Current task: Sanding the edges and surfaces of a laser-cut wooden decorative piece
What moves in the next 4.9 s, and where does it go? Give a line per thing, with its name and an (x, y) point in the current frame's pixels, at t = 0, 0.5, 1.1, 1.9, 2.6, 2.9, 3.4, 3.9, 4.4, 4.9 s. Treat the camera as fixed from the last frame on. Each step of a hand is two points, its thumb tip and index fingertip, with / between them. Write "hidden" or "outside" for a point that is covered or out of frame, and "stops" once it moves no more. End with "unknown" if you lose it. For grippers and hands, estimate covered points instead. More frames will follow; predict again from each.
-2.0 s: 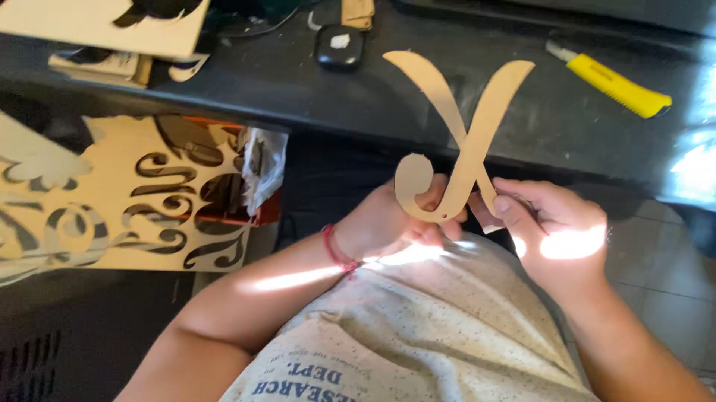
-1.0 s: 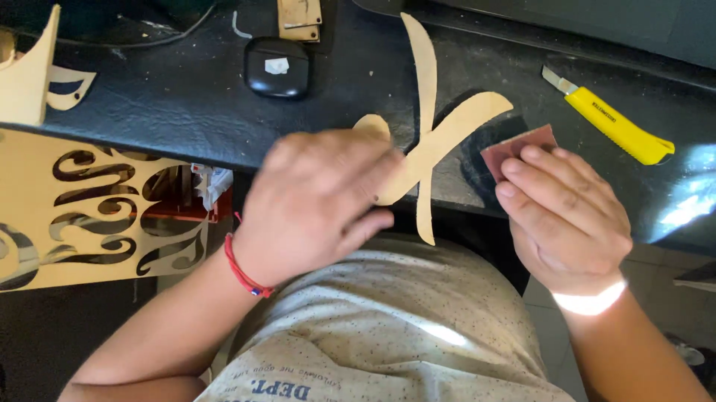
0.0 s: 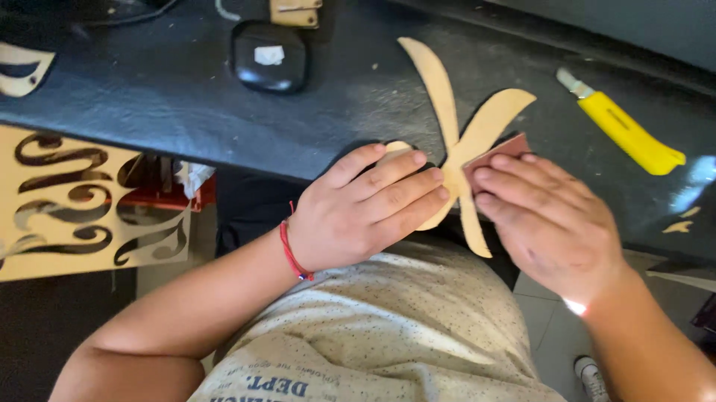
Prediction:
small reddish-brown sandpaper piece: (496, 157) (489, 158) (511, 127) (493, 108) (495, 104) (510, 77) (494, 108) (504, 100) (532, 101) (511, 128)
left hand: (427, 204)/(442, 196) (435, 207)/(451, 196) (442, 204)/(450, 196) (440, 217)/(436, 197) (437, 217)/(437, 197) (439, 214)/(436, 194) (436, 213)/(432, 198) (437, 214)/(434, 198) (435, 216)/(435, 200) (434, 219)/(434, 199)
right hand: (476, 209)/(473, 205) (465, 210)/(462, 206) (491, 174)/(480, 174) (494, 144)/(472, 138) (499, 137)/(475, 126) (539, 115)/(493, 116) (500, 124)/(481, 131) (511, 123)/(477, 120) (514, 139)/(492, 132) (506, 168)/(476, 159)

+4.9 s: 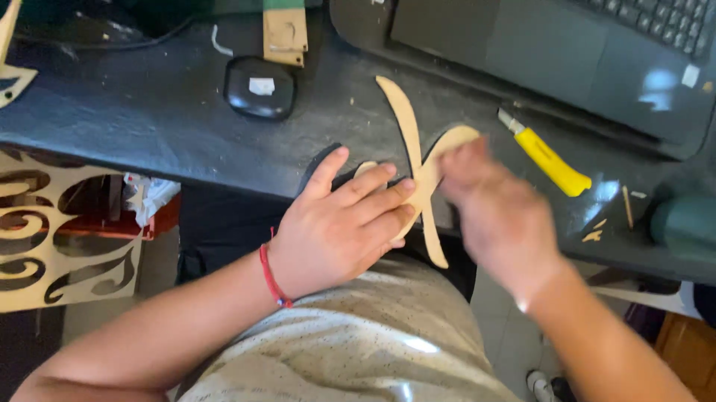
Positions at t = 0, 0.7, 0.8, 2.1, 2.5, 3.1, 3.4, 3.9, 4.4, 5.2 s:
wooden script letter X cutout: (424, 183) (414, 199) (411, 199) (412, 199) (412, 235) (424, 226) (422, 231) (421, 224) (422, 232) (423, 223)
small reddish-brown sandpaper piece: (465, 155) (436, 160) (436, 160) (413, 123) (410, 130) (412, 122) (396, 123) (416, 141) (394, 118) (416, 152)
left hand: (408, 231)/(408, 213) (406, 223)/(404, 216) (406, 226)/(405, 215) (403, 238)/(407, 216) (393, 259)/(408, 249) (390, 262)/(415, 242) (390, 259)/(416, 242) (378, 264)/(417, 238) stops
right hand: (463, 188)/(439, 181) (425, 196)/(417, 195) (423, 203)/(412, 198) (412, 148)/(395, 143) (407, 155)/(393, 152) (419, 154)/(394, 150) (408, 146)/(394, 149) (426, 158)/(403, 156) (412, 143)/(388, 138) (435, 176)/(403, 170)

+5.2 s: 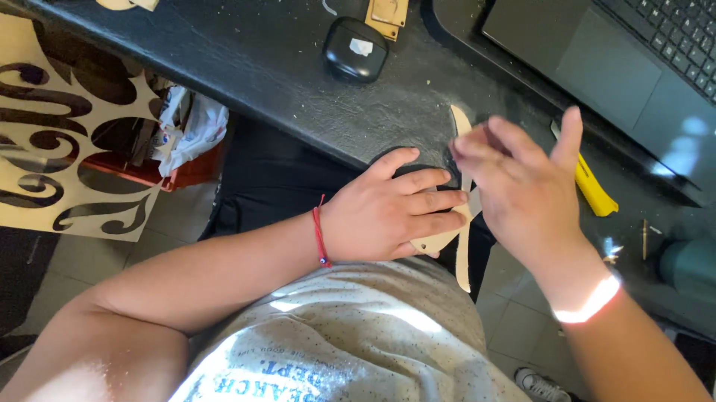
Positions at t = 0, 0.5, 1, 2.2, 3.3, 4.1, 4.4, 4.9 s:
wooden script letter X cutout: (469, 207) (472, 163) (479, 163) (514, 168) (502, 164) (499, 164) stops
small reddish-brown sandpaper piece: (474, 142) (552, 177) (545, 242) (564, 255) (535, 196) (544, 200) (541, 198) (511, 185)
left hand: (417, 242)/(460, 220) (432, 216)/(470, 179) (401, 198)/(477, 142) (475, 210)/(512, 154) (445, 226)/(484, 165) stops
right hand: (485, 167)/(459, 156) (561, 198)/(561, 202) (564, 277)/(545, 252) (605, 260)/(594, 245) (527, 187)/(529, 177) (537, 196)/(532, 191) (535, 194)/(529, 190) (509, 179)/(510, 176)

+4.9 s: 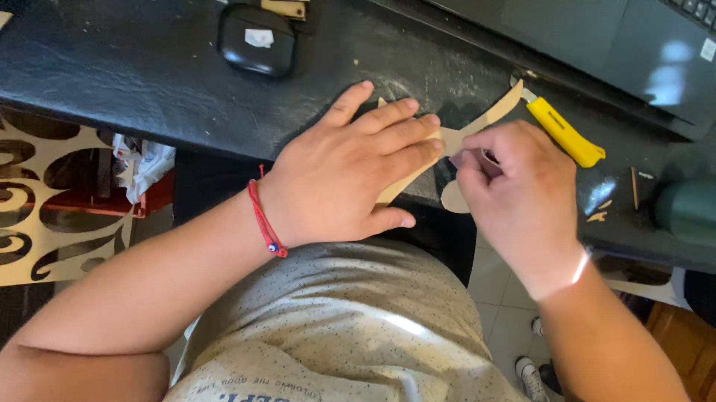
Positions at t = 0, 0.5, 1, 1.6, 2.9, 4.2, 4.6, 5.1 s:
small reddish-brown sandpaper piece: (474, 162) (469, 169) (481, 164) (460, 156) (420, 195) hidden (543, 229) (549, 210)
left hand: (410, 223)/(438, 143) (406, 179)/(437, 145) (407, 180)/(437, 144) (397, 182)/(437, 138) (394, 171)/(417, 152) (405, 170)/(422, 150) (405, 174)/(418, 155) (436, 162)/(461, 120)
right hand: (472, 154)/(472, 151) (476, 159)/(467, 159) (472, 155)/(472, 142) (463, 156)/(456, 153) (425, 183)/(410, 189) (390, 262)/(391, 269) (545, 220)/(533, 226) (552, 201)/(551, 185)

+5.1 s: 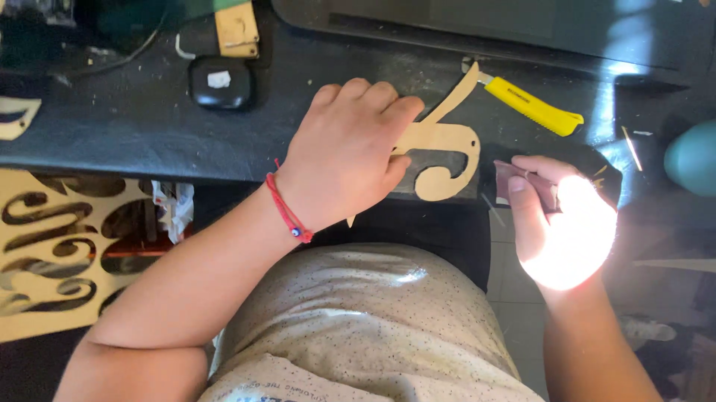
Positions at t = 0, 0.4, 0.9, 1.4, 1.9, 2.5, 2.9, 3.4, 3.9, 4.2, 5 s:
wooden script letter X cutout: (416, 134) (432, 143) (433, 166) (366, 144) (377, 167) (374, 177) (385, 188) (387, 188) (383, 194) (384, 195) (346, 166)
small reddish-brown sandpaper piece: (521, 185) (513, 189) (469, 205) (515, 166) (441, 152) (402, 129) (419, 140) (430, 149) (455, 154) (436, 116) (427, 141)
left hand: (399, 158)/(410, 114) (397, 165)/(414, 140) (441, 190)/(418, 157) (376, 166)/(334, 154) (381, 188)/(365, 169) (386, 182)/(394, 179) (398, 196)/(383, 214) (399, 196)/(394, 211) (392, 200)/(406, 196) (391, 186)/(406, 187) (370, 209)/(356, 140)
right hand: (521, 175)/(519, 160) (523, 180)/(504, 182) (477, 202)/(483, 189) (531, 152)/(518, 150) (435, 160)/(430, 152) (408, 170)/(384, 152) (427, 167)/(405, 169) (443, 156)/(422, 163) (457, 182)/(457, 164) (432, 171)/(421, 153) (413, 175)/(394, 161)

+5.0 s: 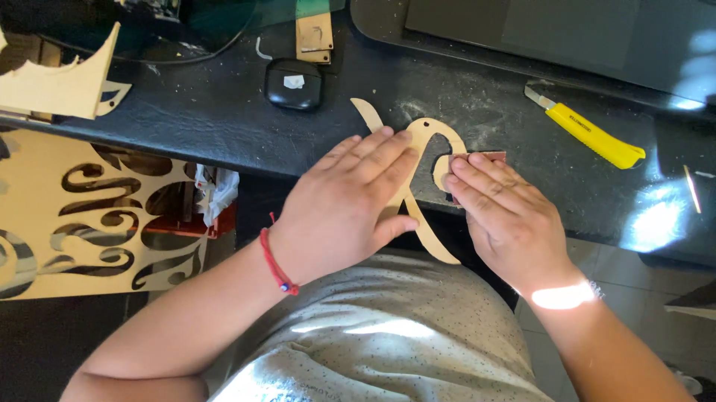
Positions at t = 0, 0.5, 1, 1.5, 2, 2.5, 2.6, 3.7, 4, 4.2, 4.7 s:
wooden script letter X cutout: (403, 179) (401, 170) (401, 165) (394, 159) (393, 161) (384, 172) (383, 173) (388, 175) (383, 171) (385, 175) (394, 183)
small reddish-brown sandpaper piece: (483, 163) (473, 140) (469, 127) (441, 113) (430, 100) (401, 123) (397, 128) (401, 145) (385, 131) (377, 132) (359, 132)
left hand: (421, 223)/(417, 155) (414, 212)/(412, 149) (406, 229)/(411, 187) (398, 195)/(408, 183) (399, 199)/(403, 191) (396, 206)/(405, 182) (393, 205)/(401, 190) (398, 212)/(396, 214) (396, 211)/(401, 192) (395, 215)/(401, 187) (396, 224)/(403, 206)
right hand: (464, 194)/(448, 179) (463, 175)/(439, 160) (458, 165)/(438, 146) (437, 154)/(414, 142) (430, 142)/(398, 133) (410, 162)/(382, 156) (404, 165)/(377, 159) (406, 171)/(380, 164) (399, 154)/(372, 163) (392, 156)/(376, 163) (369, 157)/(359, 153)

